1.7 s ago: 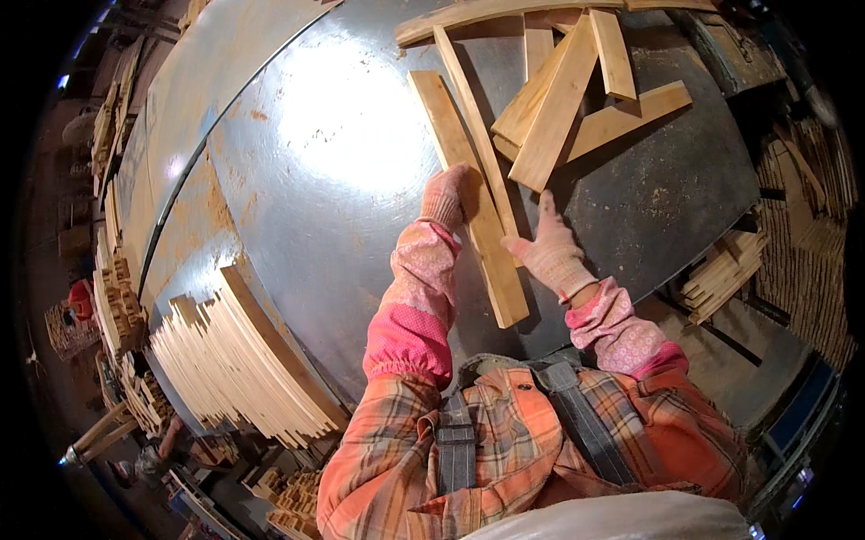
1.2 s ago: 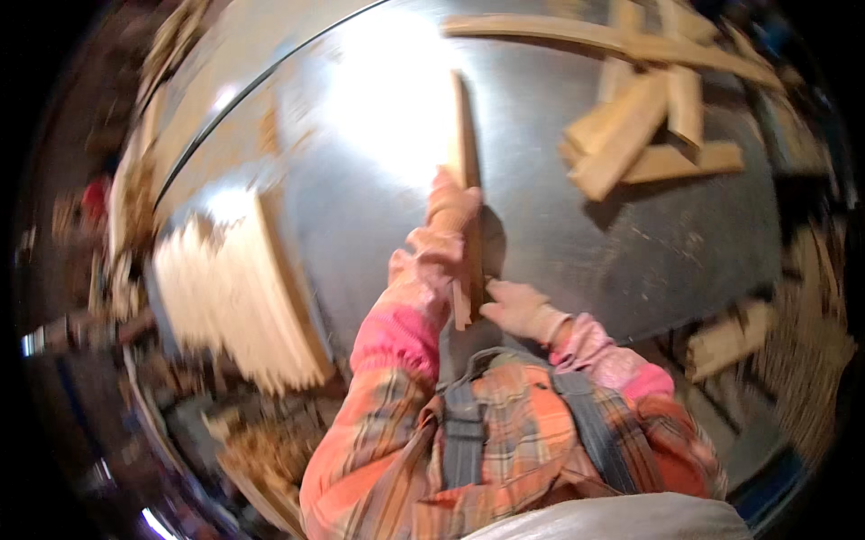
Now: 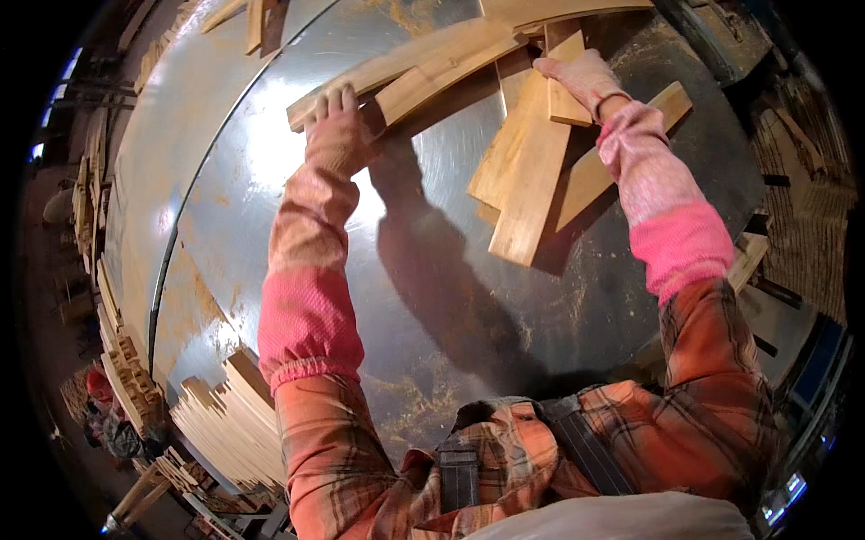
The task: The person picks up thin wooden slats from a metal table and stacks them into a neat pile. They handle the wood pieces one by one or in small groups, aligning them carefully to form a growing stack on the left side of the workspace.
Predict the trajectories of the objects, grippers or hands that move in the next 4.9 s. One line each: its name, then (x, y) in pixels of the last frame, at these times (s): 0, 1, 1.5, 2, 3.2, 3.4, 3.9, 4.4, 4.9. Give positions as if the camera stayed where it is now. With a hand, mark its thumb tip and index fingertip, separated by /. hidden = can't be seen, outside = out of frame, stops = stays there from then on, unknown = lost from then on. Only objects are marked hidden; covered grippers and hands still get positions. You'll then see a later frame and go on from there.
row of aligned wooden slats: (230, 425) (230, 425) (230, 425) (230, 425) (230, 425) (272, 446) (258, 431) stops
wooden slat: (392, 70) (442, 242) (349, 393) (353, 391) (328, 419) (309, 411) hidden hidden hidden
thin wooden slat: (439, 74) (458, 244) (359, 381) (363, 384) (334, 412) (310, 402) hidden hidden hidden
wooden slat: (534, 169) (530, 181) (363, 392) (365, 399) (331, 428) hidden hidden hidden hidden
wooden slat: hidden hidden (503, 154) (471, 137) (346, 440) (312, 413) hidden hidden hidden
flat wooden slat: (608, 162) (608, 162) (608, 162) (608, 162) (608, 162) (608, 162) (608, 162) (592, 180) (564, 196)
wooden slat: hidden hidden hidden hidden hidden hidden hidden (497, 32) (509, 17)
left hand: (376, 145)/(344, 87) (460, 290)/(432, 283) (374, 390)/(352, 384) (386, 393)/(336, 393) (351, 418)/(313, 421) (351, 418)/(314, 418) (308, 347)/(272, 335) (441, 51)/(395, 30) (493, 101)/(447, 69)
right hand: (543, 62)/(572, 64) (508, 224)/(556, 160) (410, 435)/(401, 387) (482, 201)/(517, 174) (397, 456)/(395, 433) (387, 445)/(385, 434) (476, 291)/(484, 274) (596, 148)/(626, 135) (537, 150)/(569, 113)

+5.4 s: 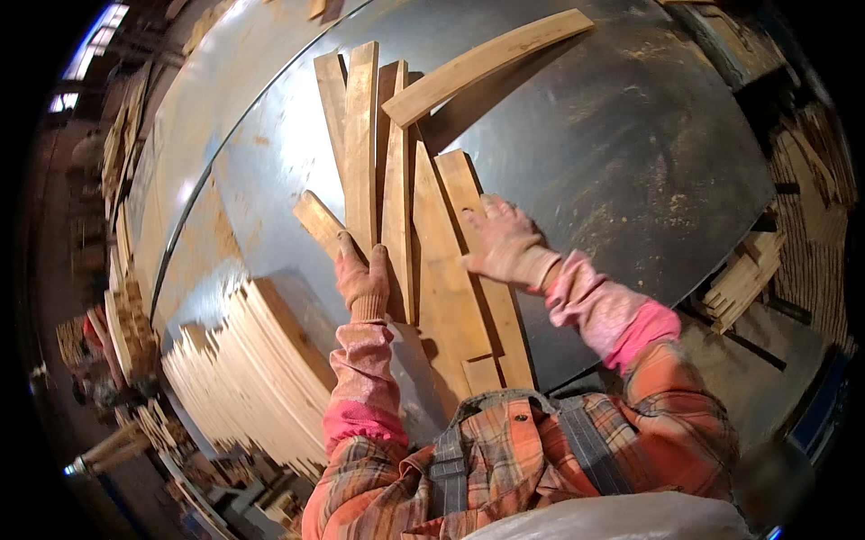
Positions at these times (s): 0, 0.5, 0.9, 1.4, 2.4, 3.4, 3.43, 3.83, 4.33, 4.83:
curved wooden slat: (487, 61) (468, 70) (455, 138) (365, 212) (442, 207) (449, 302) (445, 306) (362, 348) (363, 346) hidden
flat wooden slat: (487, 270) (460, 305) stops
flat wooden slat: (449, 256) (367, 406) stops
curved wooden slat: (331, 236) (331, 236) (331, 236) (331, 236) (331, 236) (331, 236) (331, 236) (331, 236) (386, 306) (333, 316)
wooden slat: (361, 148) (292, 296) (325, 341) (336, 344) (331, 354) hidden hidden hidden hidden hidden
left hand: (381, 247)/(340, 233) (343, 359)/(332, 347) (361, 376)/(365, 365) (369, 371)/(375, 360) (359, 359)/(323, 340) (357, 361)/(321, 344) (357, 362)/(321, 346) (364, 349)/(318, 333) (375, 347)/(332, 323) (378, 334)/(353, 314)
right hand: (463, 252)/(471, 203) (436, 112)/(441, 88) (449, 168)/(457, 159) (389, 269)/(395, 217) (477, 278)/(493, 238) (461, 323)/(463, 298) (461, 325)/(459, 300) (388, 361)/(386, 333) (419, 340)/(417, 333) (391, 388)/(399, 363)

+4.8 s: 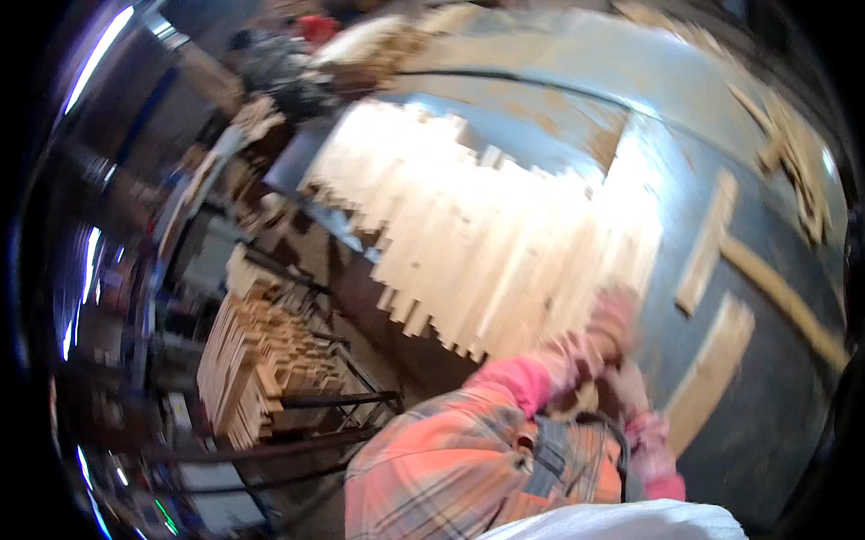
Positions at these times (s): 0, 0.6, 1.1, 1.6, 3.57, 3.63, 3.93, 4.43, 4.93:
row of aligned wooden slats: (480, 243) (480, 243) (480, 243) (480, 243) (480, 243) (480, 243) (509, 267) (486, 237) (510, 251)
flat wooden slat: (714, 371) (714, 371) (714, 371) (714, 371) (674, 360) (664, 344) (654, 325) hidden hidden
flat wooden slat: (699, 364) (699, 364) (699, 364) (699, 364) (666, 360) (657, 345) (644, 325) hidden hidden
wooden slat: (707, 243) (682, 204) (694, 198) (662, 305) (642, 326) hidden hidden hidden hidden
left hand: (638, 324)/(636, 293) (618, 315)/(620, 287) (628, 332)/(635, 287) (636, 327)/(633, 285) (643, 334)/(642, 288) (640, 330)/(640, 286) (542, 388)/(534, 363) (523, 383)/(536, 385) (486, 371)/(500, 369)
right hand: (606, 361)/(612, 352) (657, 262)/(681, 254) (657, 256)/(665, 253) (615, 385)/(626, 365) (641, 412)/(670, 388) (623, 409)/(645, 382) (637, 351)/(644, 339) (647, 307)/(657, 313) (623, 305)/(630, 306)

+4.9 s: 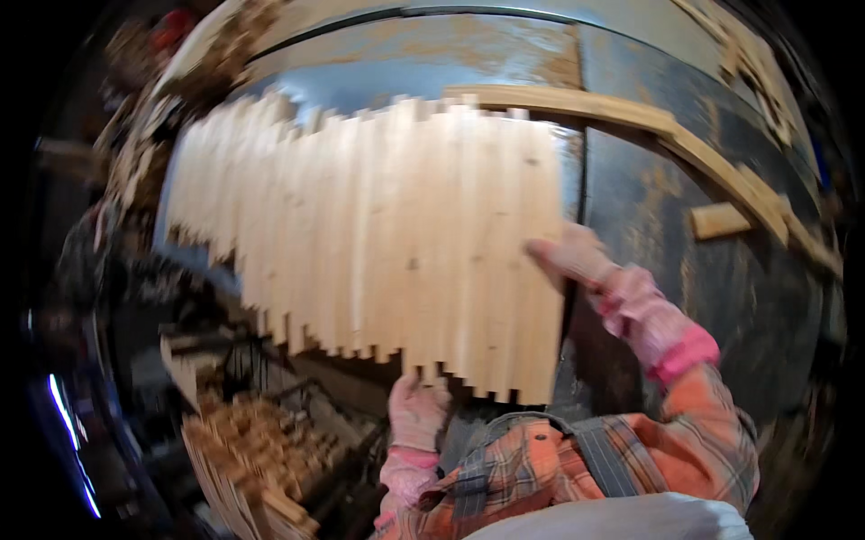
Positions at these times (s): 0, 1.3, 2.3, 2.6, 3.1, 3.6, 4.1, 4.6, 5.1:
row of aligned wooden slats: (378, 229) (411, 238) stops
wooden slat: (723, 220) (723, 220) (726, 235) (651, 288) (640, 275) (616, 287) (649, 290) (593, 284) (521, 284)
curved wooden slat: (568, 103) (568, 103) (773, 235) (778, 254) (685, 284) (646, 290) (684, 294) (611, 289) (534, 285)
wooden slat: hidden hidden (790, 239) (790, 239) (790, 239) (737, 221) (734, 237) (720, 295) (728, 265)
left hand: (406, 373)/(420, 364) (509, 290)/(495, 257) (729, 321)/(724, 274) (688, 330)/(676, 298) (671, 287)/(654, 271) (633, 294)/(605, 277) (669, 298)/(633, 275) (600, 304)/(558, 274) (518, 315)/(478, 287)
right hand: (533, 248)/(543, 242) (598, 225)/(601, 197) (755, 257)/(748, 245) (751, 280)/(741, 273) (722, 236)/(731, 211) (720, 230)/(718, 228) (752, 242)/(757, 214) (739, 364)/(736, 348) (766, 253)/(765, 218)

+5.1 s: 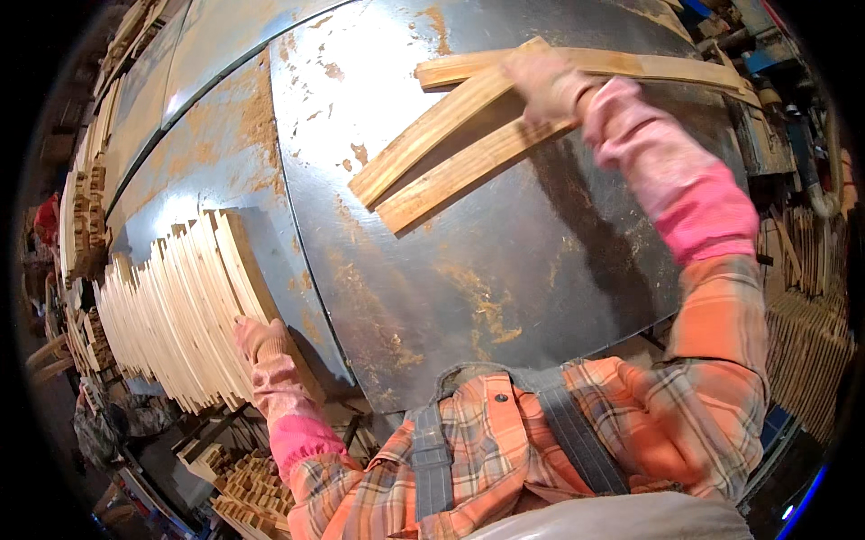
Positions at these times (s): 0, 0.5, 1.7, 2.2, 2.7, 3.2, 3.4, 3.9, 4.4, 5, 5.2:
wooden slat: (473, 165) (476, 201) (400, 247) hidden hidden hidden hidden hidden hidden hidden hidden
bundle of wooden slats: (446, 119) (451, 95) (389, 244) (407, 250) (396, 236) (411, 239) (404, 249) (409, 251) (429, 282) (406, 249) (403, 251)
wooden slat: hidden hidden hidden hidden (441, 93) (512, 149) (512, 149) (543, 176) (466, 268) (414, 250) hidden
curved wooden slat: hidden hidden hidden hidden hidden (545, 78) (545, 78) (545, 78) (545, 78) (409, 137) (445, 189)
left hand: (275, 326)/(241, 321) (403, 175)/(370, 131) (422, 266)/(374, 248) (437, 238)/(368, 231) (413, 255)/(354, 238) (421, 236)/(364, 243) (425, 245)/(357, 247) (426, 245)/(351, 249) (416, 224)/(357, 232) (416, 238)/(346, 248) (415, 232)/(347, 241)
right hand: (533, 114)/(510, 73) (510, 211)/(500, 193) (488, 183)/(492, 181) (453, 295)/(463, 284) (529, 99)/(519, 67) (463, 328)/(460, 283) (482, 180)/(469, 157) (581, 174)/(546, 145) (445, 250)/(448, 238) (492, 144)/(479, 122) (500, 219)/(474, 190)

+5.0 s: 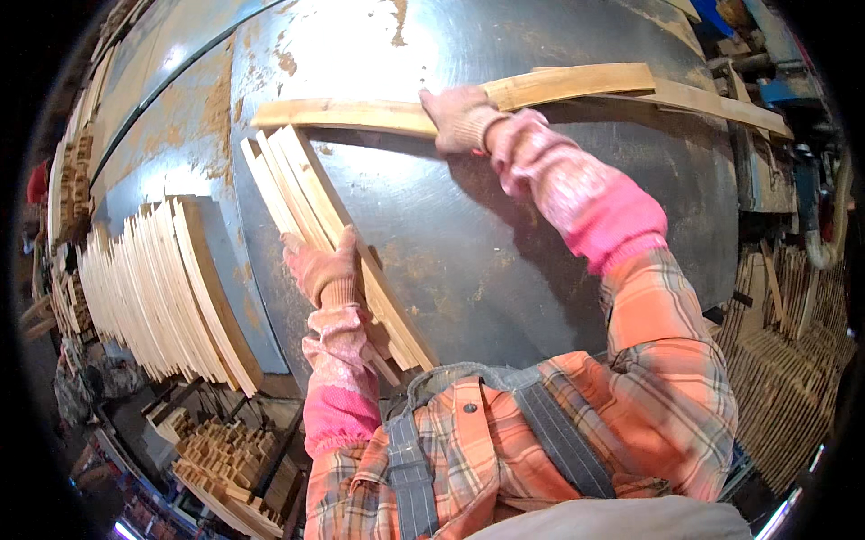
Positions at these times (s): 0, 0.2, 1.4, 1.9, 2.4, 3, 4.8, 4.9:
bundle of wooden slats: (331, 250) (333, 247) (329, 246) (325, 243) (323, 256) (353, 251) (270, 276) (275, 281)
curved wooden slat: (378, 116) (405, 176) (349, 228) (342, 240) (361, 228) hidden hidden hidden
small bunch of curved slats: (568, 84) (568, 84) (519, 99) (518, 81) (453, 100) (392, 216) (308, 257) (311, 263)
left hand: (351, 233)/(282, 238) (353, 227)/(285, 230) (376, 242)/(353, 199) (347, 248)/(312, 220) (356, 241)/(314, 218) (310, 242)/(301, 242) (240, 283)/(237, 262) (238, 283)/(234, 264)
right hand: (449, 140)/(442, 112) (436, 228)/(417, 190) (508, 121)/(493, 99) (513, 85)/(506, 61) (501, 139)/(499, 95) (349, 206)/(368, 197) (275, 247)/(288, 227) (276, 258)/(297, 240)

